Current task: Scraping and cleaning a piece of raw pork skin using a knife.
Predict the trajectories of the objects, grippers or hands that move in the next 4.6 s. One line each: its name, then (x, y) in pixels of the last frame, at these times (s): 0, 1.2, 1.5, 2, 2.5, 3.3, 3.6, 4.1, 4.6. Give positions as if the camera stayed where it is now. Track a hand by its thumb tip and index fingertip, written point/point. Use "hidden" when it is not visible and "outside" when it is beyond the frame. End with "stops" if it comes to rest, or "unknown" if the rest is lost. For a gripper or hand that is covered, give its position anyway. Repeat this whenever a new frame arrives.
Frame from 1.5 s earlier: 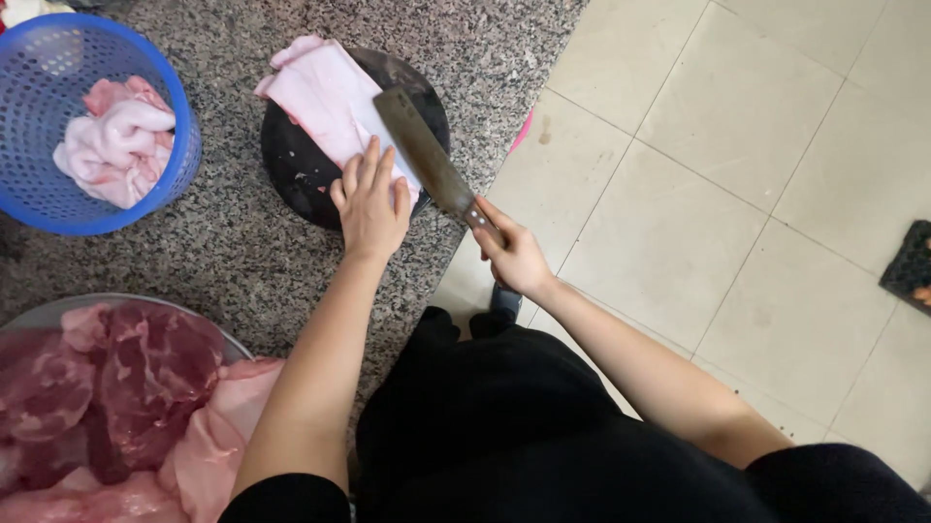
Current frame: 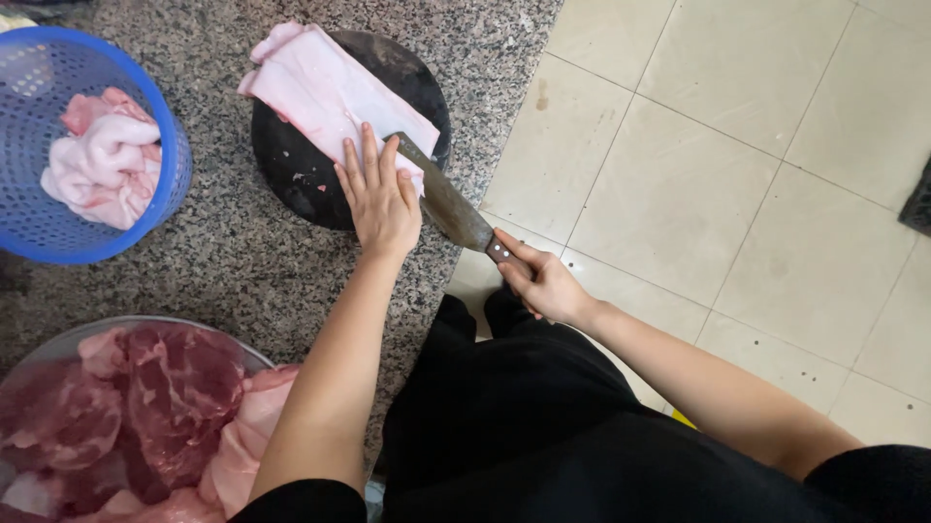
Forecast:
cleaver knife with wooden handle: (461, 218) (484, 183) (425, 159) (418, 166) (404, 152) (491, 245) (513, 194) (513, 239) (479, 248)
left hand: (403, 168)/(393, 135) (390, 163)/(377, 129) (386, 167)/(352, 124) (388, 163)/(347, 128) (389, 163)/(344, 129) (369, 170)/(308, 128) (369, 173)/(364, 142) (380, 185)/(344, 189) (380, 185)/(342, 197)
right hand: (501, 269)/(492, 231) (530, 257)/(529, 215) (466, 234)/(466, 191) (457, 238)/(460, 197) (446, 221)/(444, 180) (559, 287)/(542, 252) (560, 256)/(555, 214) (568, 275)/(554, 247) (531, 283)/(516, 257)

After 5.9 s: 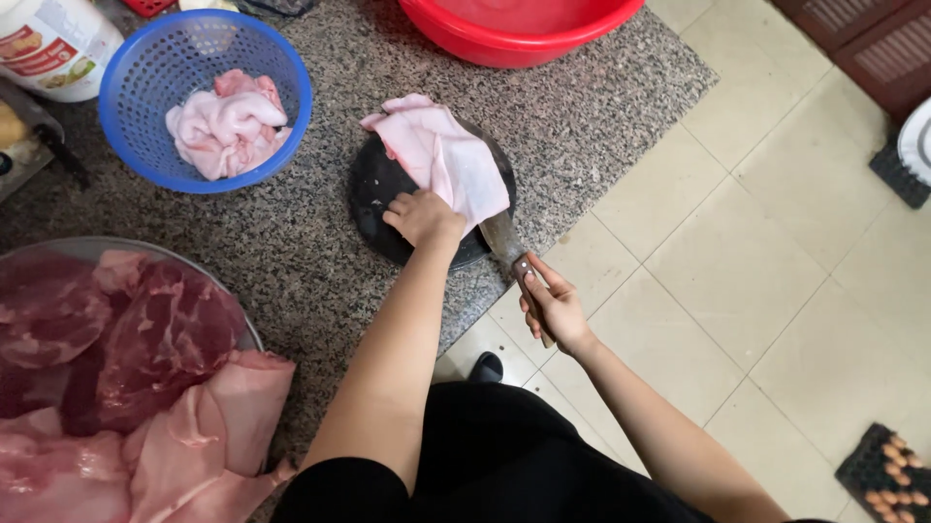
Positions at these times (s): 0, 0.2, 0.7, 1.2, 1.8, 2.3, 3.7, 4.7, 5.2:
cleaver knife with wooden handle: (506, 247) (511, 243) (507, 232) (505, 181) (548, 261) (578, 254) (532, 199) (510, 175) (505, 201)
sheet of raw pork skin: (444, 160) (441, 157) (443, 152) (455, 81) (487, 165) (486, 159) (479, 153) stops
left hand: (456, 220)/(417, 209) (458, 219)/(418, 206) (441, 184)/(419, 171) (431, 96)/(412, 72) (478, 234)/(459, 236) (484, 207)/(466, 199) (473, 174)/(455, 169) (474, 177)/(457, 174) (474, 182)/(457, 178)
right hand: (529, 276)/(526, 253) (534, 271)/(530, 249) (532, 263)/(528, 239) (524, 212)/(520, 183) (568, 301)/(566, 280) (580, 304)/(594, 282) (542, 253)/(553, 227) (513, 224)/(526, 200) (513, 255)/(525, 230)

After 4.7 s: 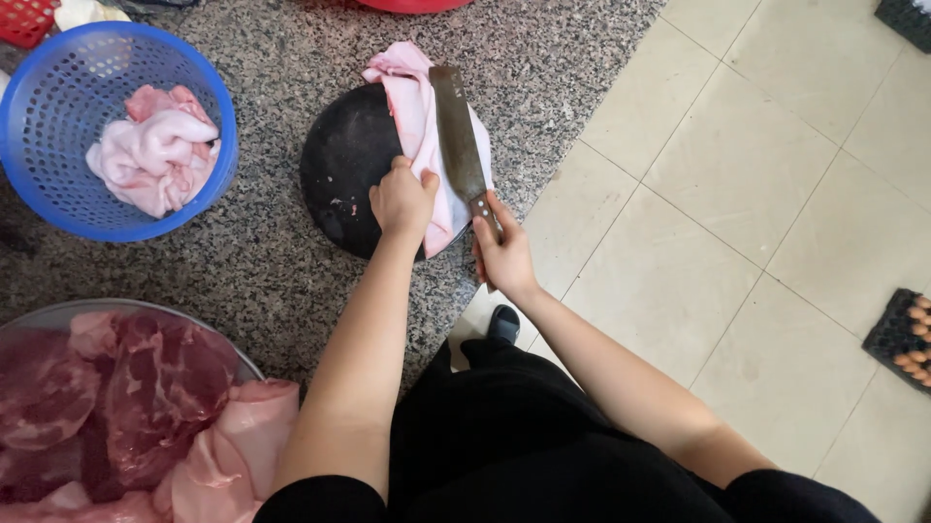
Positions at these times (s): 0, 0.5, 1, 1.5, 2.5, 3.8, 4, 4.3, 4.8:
cleaver knife with wooden handle: (465, 167) (465, 197) (487, 228) (490, 211) (489, 205) (453, 134) (453, 135) (441, 104) (449, 133)
sheet of raw pork skin: (428, 142) (429, 139) (433, 132) (434, 126) (428, 122) (422, 105) stops
left hand: (429, 173)/(411, 171) (429, 178)/(411, 176) (426, 172)/(407, 173) (408, 85)/(385, 89) (382, 79)/(368, 53) (418, 120)/(409, 125) stops
right hand: (478, 222)/(489, 191) (483, 256)/(493, 223) (514, 283)/(517, 251) (517, 266)/(520, 236) (514, 261)/(518, 232) (470, 190)/(481, 159) (471, 189)/(480, 158) (460, 158)/(468, 128) (472, 187)/(477, 157)

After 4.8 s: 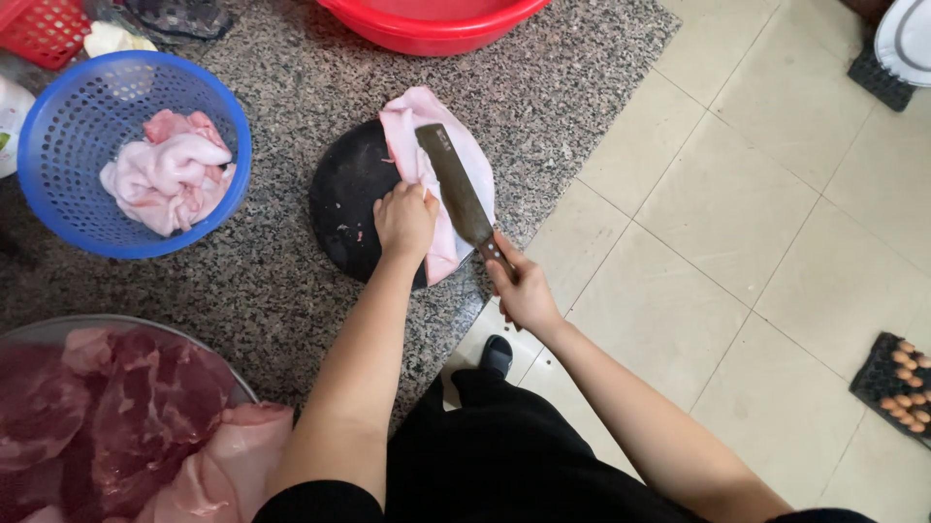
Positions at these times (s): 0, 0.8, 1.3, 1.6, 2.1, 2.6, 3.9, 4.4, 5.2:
cleaver knife with wooden handle: (467, 211) (470, 234) (480, 270) (506, 288) (506, 268) (477, 240) (479, 274) (500, 308) (564, 350)
sheet of raw pork skin: (433, 177) (437, 181) (442, 182) (443, 189) (445, 188) (445, 189) (451, 192) (456, 202) (456, 207)
left hand: (430, 196)/(423, 201) (431, 200)/(423, 204) (419, 214)/(410, 219) (394, 218)/(385, 228) (428, 208)/(401, 179) (436, 234)/(417, 196) (423, 245)/(396, 205) (415, 263)/(378, 222) (465, 283)/(432, 272)
right hand: (490, 266)/(495, 234) (495, 285)/(497, 255) (510, 326)/(510, 293) (532, 346)/(534, 312) (527, 330)/(535, 295) (503, 301)/(506, 265) (506, 329)/(509, 296) (535, 367)/(535, 331) (602, 406)/(598, 371)

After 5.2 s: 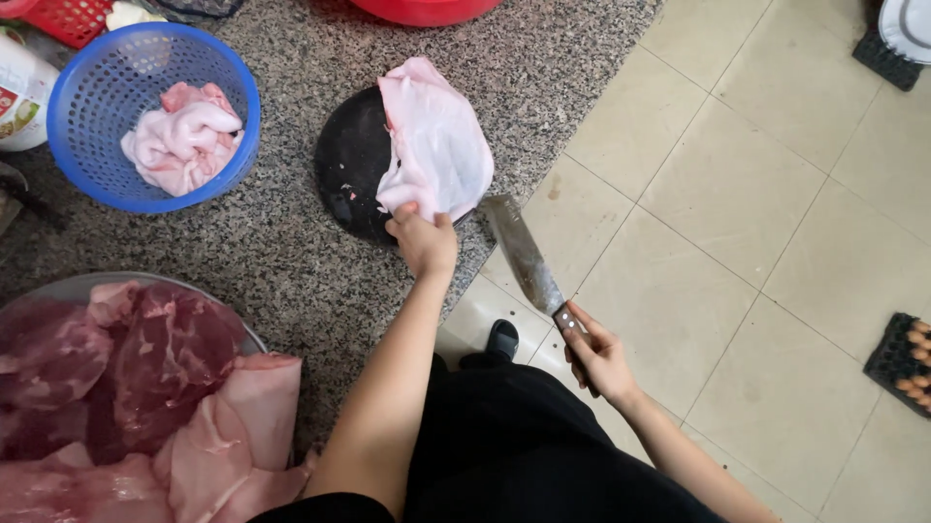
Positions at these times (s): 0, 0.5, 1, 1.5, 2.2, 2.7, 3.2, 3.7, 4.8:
cleaver knife with wooden handle: (535, 282) (501, 279) (482, 230) (442, 164) (479, 198) (489, 193) (424, 165) (433, 187) (475, 266)
sheet of raw pork skin: (433, 142) (433, 148) (431, 148) (376, 89) (394, 141) (381, 130) (376, 124) (380, 123) (387, 122)
left hand: (442, 216)/(412, 207) (429, 208)/(419, 220) (438, 202)/(436, 207) (347, 120)/(335, 88) (420, 205)/(420, 226) (403, 185)/(394, 168) (408, 186)/(386, 153) stops
right hand: (569, 332)/(568, 303) (534, 326)/(530, 298) (500, 262)/(502, 238) (457, 190)/(460, 162) (495, 225)/(498, 202) (504, 246)/(515, 220) (453, 216)/(456, 187) (464, 240)/(464, 213) (515, 309)/(508, 280)

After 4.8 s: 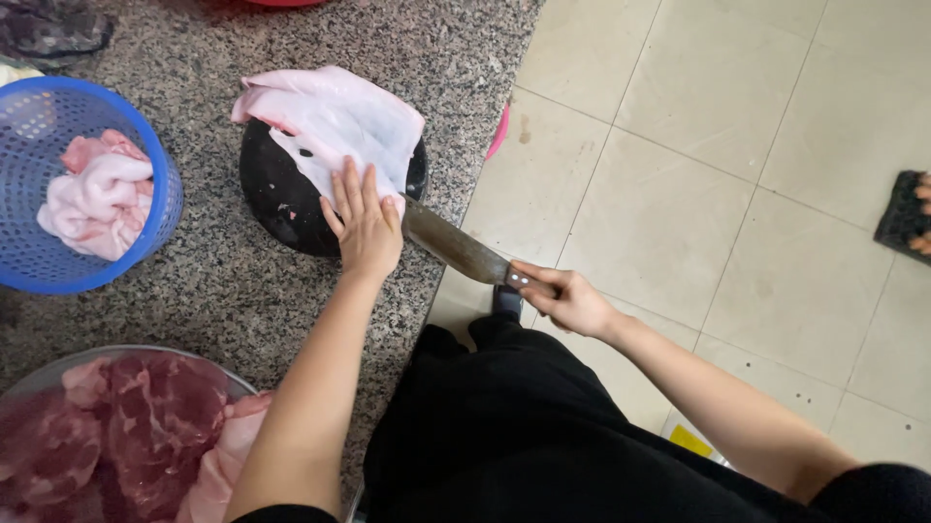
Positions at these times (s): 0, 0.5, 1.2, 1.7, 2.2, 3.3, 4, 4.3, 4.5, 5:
cleaver knife with wooden handle: (476, 259) (487, 224) (414, 189) (409, 187) (412, 194) (423, 156) (408, 137) (407, 130) (408, 123) (379, 112)
sheet of raw pork skin: (342, 128) (342, 128) (342, 119) (344, 119) (346, 118) (364, 123) (377, 129) (375, 129) (374, 128) (369, 124)
left hand: (384, 194)/(356, 160) (380, 197)/(378, 196) (361, 170)/(345, 171) (367, 176)/(353, 178) (367, 179)/(351, 177) (354, 134)/(318, 105) (338, 125)/(334, 136) (332, 132)/(330, 142) (328, 133)/(323, 138) (326, 137)/(322, 146)
right hand: (527, 295)/(512, 264) (532, 274)/(525, 240) (456, 241)/(454, 205) (454, 236)/(451, 201) (457, 240)/(453, 207) (472, 209)/(468, 174) (468, 181)/(459, 149) (474, 165)/(460, 132) (477, 154)/(460, 123) (448, 135)/(429, 106)

